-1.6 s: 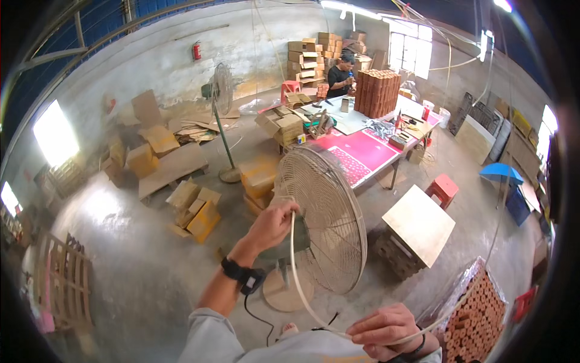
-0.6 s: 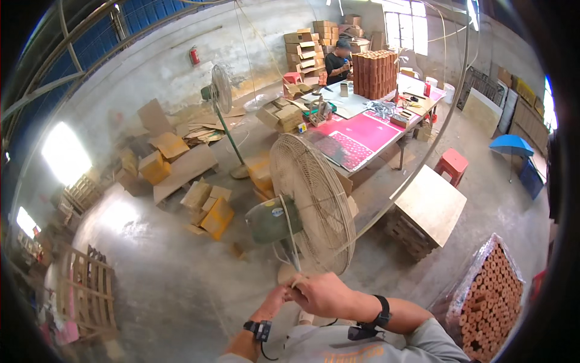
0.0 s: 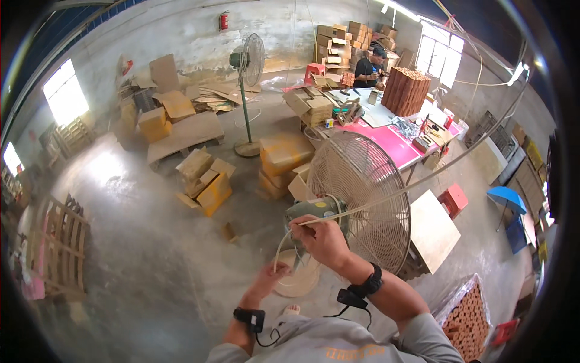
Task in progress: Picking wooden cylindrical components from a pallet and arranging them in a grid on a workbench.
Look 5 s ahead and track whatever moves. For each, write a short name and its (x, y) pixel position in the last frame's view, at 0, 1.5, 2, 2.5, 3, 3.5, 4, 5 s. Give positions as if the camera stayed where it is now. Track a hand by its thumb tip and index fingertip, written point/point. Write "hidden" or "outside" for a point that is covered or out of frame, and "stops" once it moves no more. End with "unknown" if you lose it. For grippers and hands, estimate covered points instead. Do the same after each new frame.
left hand: (288, 270)/(290, 268) (349, 268)/(345, 264) (329, 310)/(326, 304) (399, 292)/(396, 291) (424, 342)/(433, 336) (419, 348)/(428, 342) (418, 342)/(425, 342) (428, 341)/(432, 336)
right hand: (295, 229)/(294, 227) (362, 318)/(362, 314) (376, 360)/(378, 356) outside outside outside outside outside

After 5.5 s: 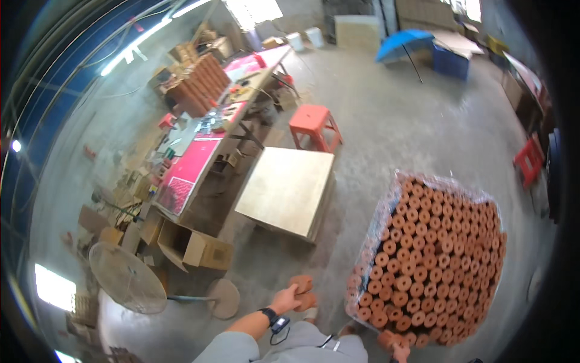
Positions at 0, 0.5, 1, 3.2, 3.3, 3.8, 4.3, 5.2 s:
brown wooden cylinder: (301, 284) (226, 277) (209, 266) (181, 161) (184, 158) stops
brown wooden cylinder: (305, 300) (239, 287) (220, 273) (185, 160) (187, 156) stops
pair of brown wooden cylinders: (392, 341) (366, 303) (330, 253) (188, 143) stops
left hand: (300, 302)/(297, 288) (236, 289)/(230, 280) (219, 276)/(213, 270) (186, 160)/(183, 161) (189, 157)/(185, 158) stops
right hand: (395, 344)/(401, 340) (365, 299)/(370, 295) (324, 254)/(331, 252) (195, 148)/(195, 146) stops

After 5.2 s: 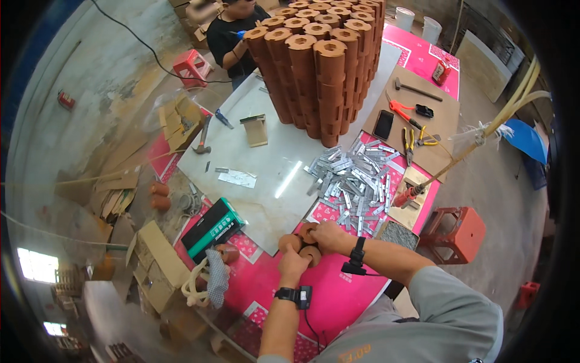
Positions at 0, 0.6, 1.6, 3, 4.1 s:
brown wooden cylinder: (289, 244) (293, 244) (292, 230) (285, 229) (273, 244)
left hand: (310, 257)/(288, 246) (314, 256)/(293, 245) (295, 324)/(286, 315) (309, 243)/(291, 222) (278, 248)/(262, 241)
right hand: (320, 246)/(318, 238) (320, 239)/(316, 233) (370, 319)/(366, 312) outside outside

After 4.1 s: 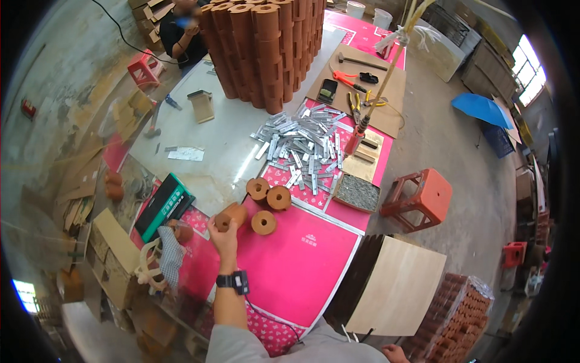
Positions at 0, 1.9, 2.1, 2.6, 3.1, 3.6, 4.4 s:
brown wooden cylinder: (229, 217) (246, 212) (249, 207) (247, 208) (266, 194) (266, 194) hidden
left hand: (235, 219)/(218, 215) (252, 215)/(240, 207) (252, 212)/(241, 202) (250, 212)/(237, 204) (290, 218)/(284, 196) (324, 241)/(317, 218) (345, 348)/(349, 339)
right hand: (384, 350)/(383, 348) (386, 337)/(386, 332) (387, 336)/(385, 335) (384, 336)/(383, 334) (379, 340)/(378, 337) (364, 352)/(364, 348) outside

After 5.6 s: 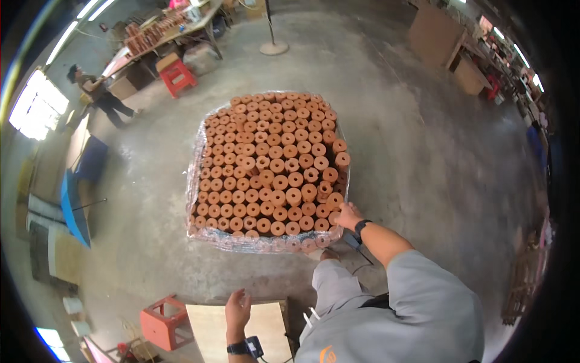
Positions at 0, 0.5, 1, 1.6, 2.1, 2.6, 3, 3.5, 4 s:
left hand: (251, 298)/(243, 292) (276, 230)/(269, 228) (292, 210)/(280, 204) (291, 208)/(274, 201) (291, 208)/(270, 197) (292, 210)/(277, 194) stops
right hand: (334, 219)/(341, 207) (317, 203)/(328, 194) (334, 213)/(329, 197) (335, 208)/(330, 202) (338, 207)/(330, 200) (337, 201)/(328, 193) (336, 201)/(324, 197) (338, 202)/(329, 198) (339, 204)/(332, 200)

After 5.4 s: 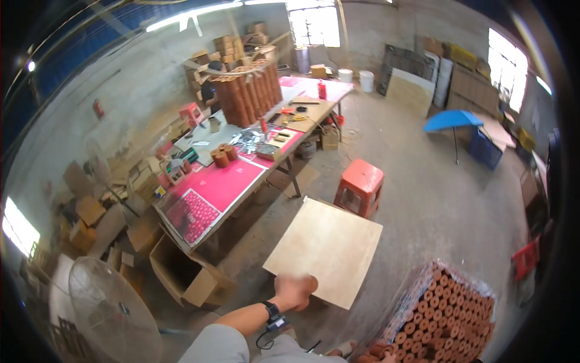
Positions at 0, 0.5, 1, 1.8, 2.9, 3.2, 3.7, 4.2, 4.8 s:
three brown wooden cylinders: (297, 287) (241, 281) (216, 273) (200, 229) (221, 200) (228, 193) (232, 189) (240, 184) (238, 181)
three brown wooden cylinders: (375, 353) (366, 318) (335, 271) (263, 201) (244, 177) (238, 167) (242, 173) (245, 173) (241, 167)
left hand: (299, 299)/(307, 285) (243, 289)/(246, 275) (222, 282)/(219, 269) (201, 237)/(201, 225) (225, 205)/(222, 198) (232, 198)/(231, 190) (236, 195)/(234, 186) (244, 191)/(243, 179) (242, 191)/(234, 182)
right hand: outside/(384, 352) (359, 326)/(365, 318) (335, 275)/(335, 266) (265, 207)/(260, 198) (244, 181)/(239, 179) (243, 172)/(240, 165) (248, 181)/(251, 171) (256, 177)/(258, 167) (245, 175)/(245, 166)

